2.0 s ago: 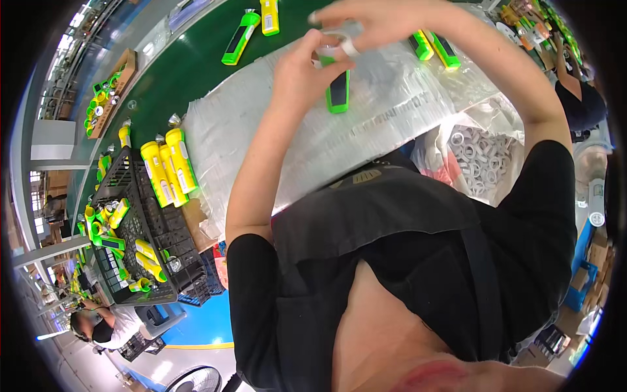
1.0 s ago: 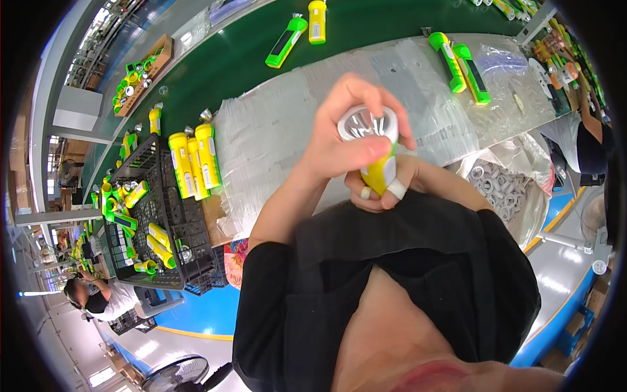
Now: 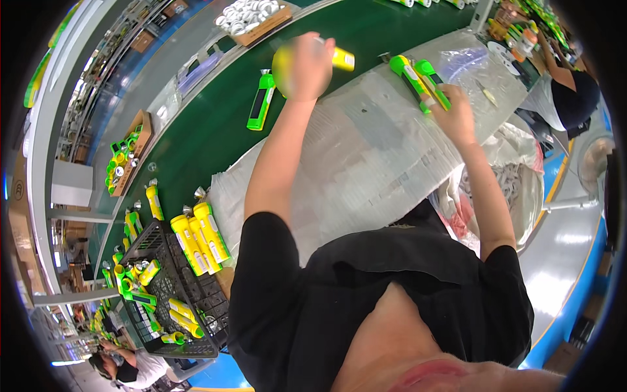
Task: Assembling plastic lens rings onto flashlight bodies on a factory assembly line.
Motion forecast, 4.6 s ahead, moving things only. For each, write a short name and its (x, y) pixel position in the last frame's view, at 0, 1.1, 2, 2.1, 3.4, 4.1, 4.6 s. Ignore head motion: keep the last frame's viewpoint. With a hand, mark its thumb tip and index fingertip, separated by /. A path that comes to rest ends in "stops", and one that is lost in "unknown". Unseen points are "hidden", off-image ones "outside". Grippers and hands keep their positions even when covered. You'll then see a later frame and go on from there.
yellow and green flashlight: (331, 56) (299, 19) stops
yellow and green flashlight: (261, 101) (282, 89) (222, 201) stops
yellow and green flashlight: (284, 71) (297, 80) (239, 180) (239, 192) stops
yellow and green flashlight: (411, 82) (428, 66) (206, 237) stops
yellow and green flashlight: (434, 85) (449, 63) (214, 205) stops
stack of clear bluish lenses: (455, 67) (455, 67) (455, 67) (455, 67) (449, 77) (444, 80) (444, 81)
left hand: (334, 42)/(314, 33) (307, 87)/(263, 72) (255, 170)/(236, 155) (309, 145)/(295, 124) (440, 93)/(452, 74) (435, 92)/(458, 67) (436, 93)/(458, 67)
right hand: (425, 98)/(440, 85) (430, 92)/(446, 80) (302, 172)/(299, 147) (393, 118)/(408, 99) (466, 66)/(460, 55) (456, 64)/(452, 50) (457, 68)/(453, 54)

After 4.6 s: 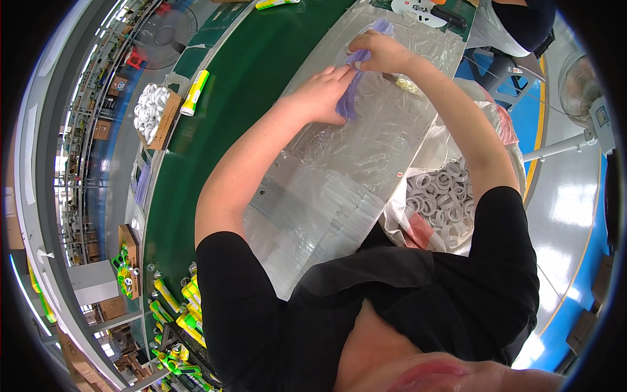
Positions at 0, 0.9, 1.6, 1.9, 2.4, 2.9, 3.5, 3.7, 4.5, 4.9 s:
stack of clear bluish lenses: (349, 92) (303, 112) (287, 206) (287, 202) (296, 190) (274, 213) stops
clear plastic bag of lenses: (376, 32) (373, 45) (367, 57) stops
white woven sack of rings: (443, 186) (443, 186) (443, 186) (443, 186) (443, 186) (443, 186) (443, 186) (464, 174) (460, 170) (464, 176)
left hand: (341, 118)/(355, 68) (323, 132)/(279, 80) (280, 233)/(270, 192) (279, 228)/(269, 202) (308, 205)/(279, 174) (407, 214)/(407, 193) (424, 160)/(408, 137) (434, 146)/(423, 123) (434, 162)/(420, 150) (431, 153)/(429, 140)
right hand: (361, 63)/(350, 47) (367, 62)/(357, 44) (303, 197)/(284, 180) (302, 196)/(286, 176) (311, 186)/(290, 156) (411, 192)/(412, 183) (438, 114)/(443, 101) (449, 107)/(457, 95) (464, 102)/(456, 99) (479, 128)/(465, 115)

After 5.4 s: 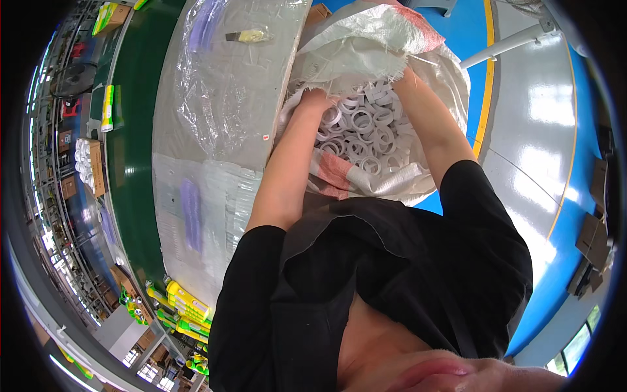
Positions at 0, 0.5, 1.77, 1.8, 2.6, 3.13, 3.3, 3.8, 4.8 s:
bunch of white plastic rings: hidden (363, 125) (359, 118) (360, 116) (376, 93) (176, 240) (188, 258) (202, 258) (203, 261)
left hand: (342, 91)/(329, 71) (347, 146)/(340, 108) (364, 138)/(353, 110) (365, 138)/(354, 110) (370, 129)/(351, 76) (169, 285)/(157, 260) (183, 295)/(171, 275) (193, 298)/(180, 285) (204, 300)/(197, 300)
right hand: (341, 85)/(340, 41) (369, 117)/(364, 77) (365, 142)/(360, 109) (366, 142)/(361, 109) (374, 138)/(357, 86) (179, 279)/(159, 261) (190, 289)/(172, 274) (199, 284)/(180, 281) (185, 291)/(181, 286)

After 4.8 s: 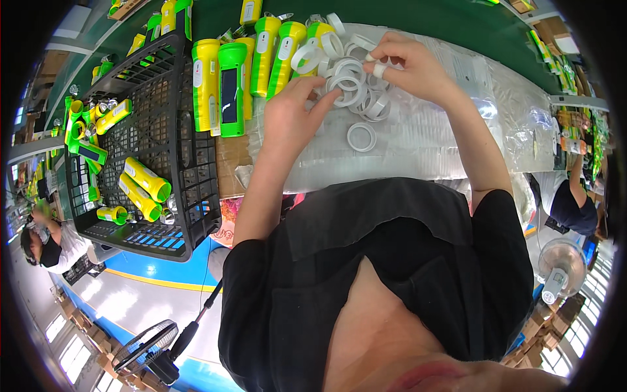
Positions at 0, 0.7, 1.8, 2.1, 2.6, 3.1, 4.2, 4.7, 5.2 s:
bunch of white plastic rings: (351, 78) (369, 88) stops
white plastic lens ring: hidden hidden (476, 126) (416, 117) stops
left hand: (336, 95)/(322, 79) (325, 94)/(314, 85) (349, 98)/(364, 86) (350, 107)/(367, 103) (284, 136)/(284, 135) (302, 198)/(300, 188) (296, 70)/(282, 63) (308, 71)/(283, 58) (314, 52)/(285, 38)
right hand: (370, 67)/(371, 60) (379, 43)/(376, 43) (481, 123)/(485, 117) (436, 114)/(440, 104) (436, 81)/(435, 73) (314, 3)/(333, 5) (378, 32)/(364, 30) (380, 41)/(365, 39) (405, 46)/(385, 40)

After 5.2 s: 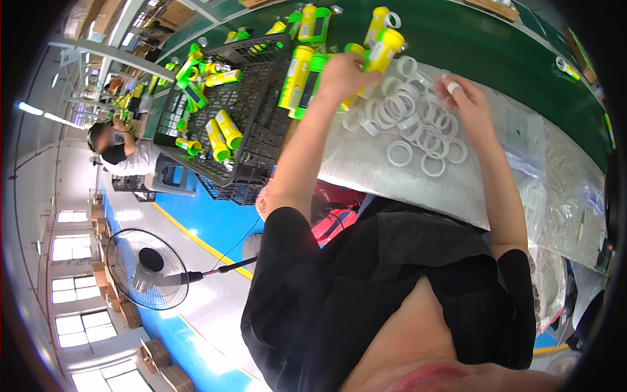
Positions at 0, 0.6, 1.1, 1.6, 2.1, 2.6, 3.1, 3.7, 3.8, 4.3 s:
yellow and green flashlight: (379, 63) (522, 167) (481, 202) (479, 208) (494, 203) (509, 201) (518, 210) (490, 195) (483, 194) (499, 167)
left hand: (379, 77)/(361, 63) (455, 167)/(466, 148) (494, 133)/(502, 141) (486, 186)/(500, 178) (473, 154)/(478, 127) (473, 165)/(479, 143) (474, 197)/(488, 178) (481, 170)/(497, 154) (476, 166)/(492, 158) (456, 124)/(463, 101)
right hand: (447, 80)/(435, 75) (532, 148)/(525, 130) (479, 192)/(456, 171) (473, 179)/(470, 160) (504, 177)/(493, 162) (544, 182)/(521, 158) (550, 198)/(527, 169) (486, 173)/(477, 159) (478, 171)/(467, 154) (507, 151)/(500, 127)

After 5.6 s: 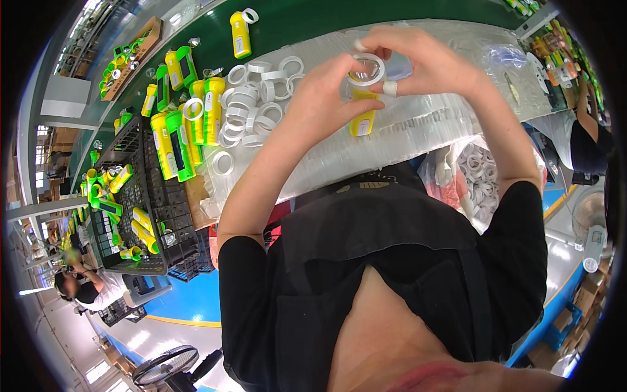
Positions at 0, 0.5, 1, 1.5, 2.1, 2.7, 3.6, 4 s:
yellow and green flashlight: (363, 104) (371, 104) (370, 107) (375, 105) outside outside hidden hidden
yellow and green flashlight: (240, 34) (240, 34) (240, 34) (240, 34) (240, 34) outside (425, 97) (379, 147)
white plastic lens ring: (364, 70) (376, 78) (377, 74) (393, 77) outside outside hidden hidden
white plastic lens ring: (250, 16) (250, 16) (250, 16) (250, 16) outside outside hidden hidden
left hand: (377, 102)/(362, 73) (391, 102)/(376, 78) (389, 95)/(374, 72) (389, 110)/(379, 48) (299, 15)/outside outside (366, 100)/(359, 65) (340, 80)/(351, 76)
right hand: (376, 81)/(370, 51) (401, 87)/(386, 65) (382, 84)/(388, 49) (392, 89)/(388, 60) outside (274, 20)/(275, 16) (412, 70)/(393, 76) (361, 150)/(344, 131)

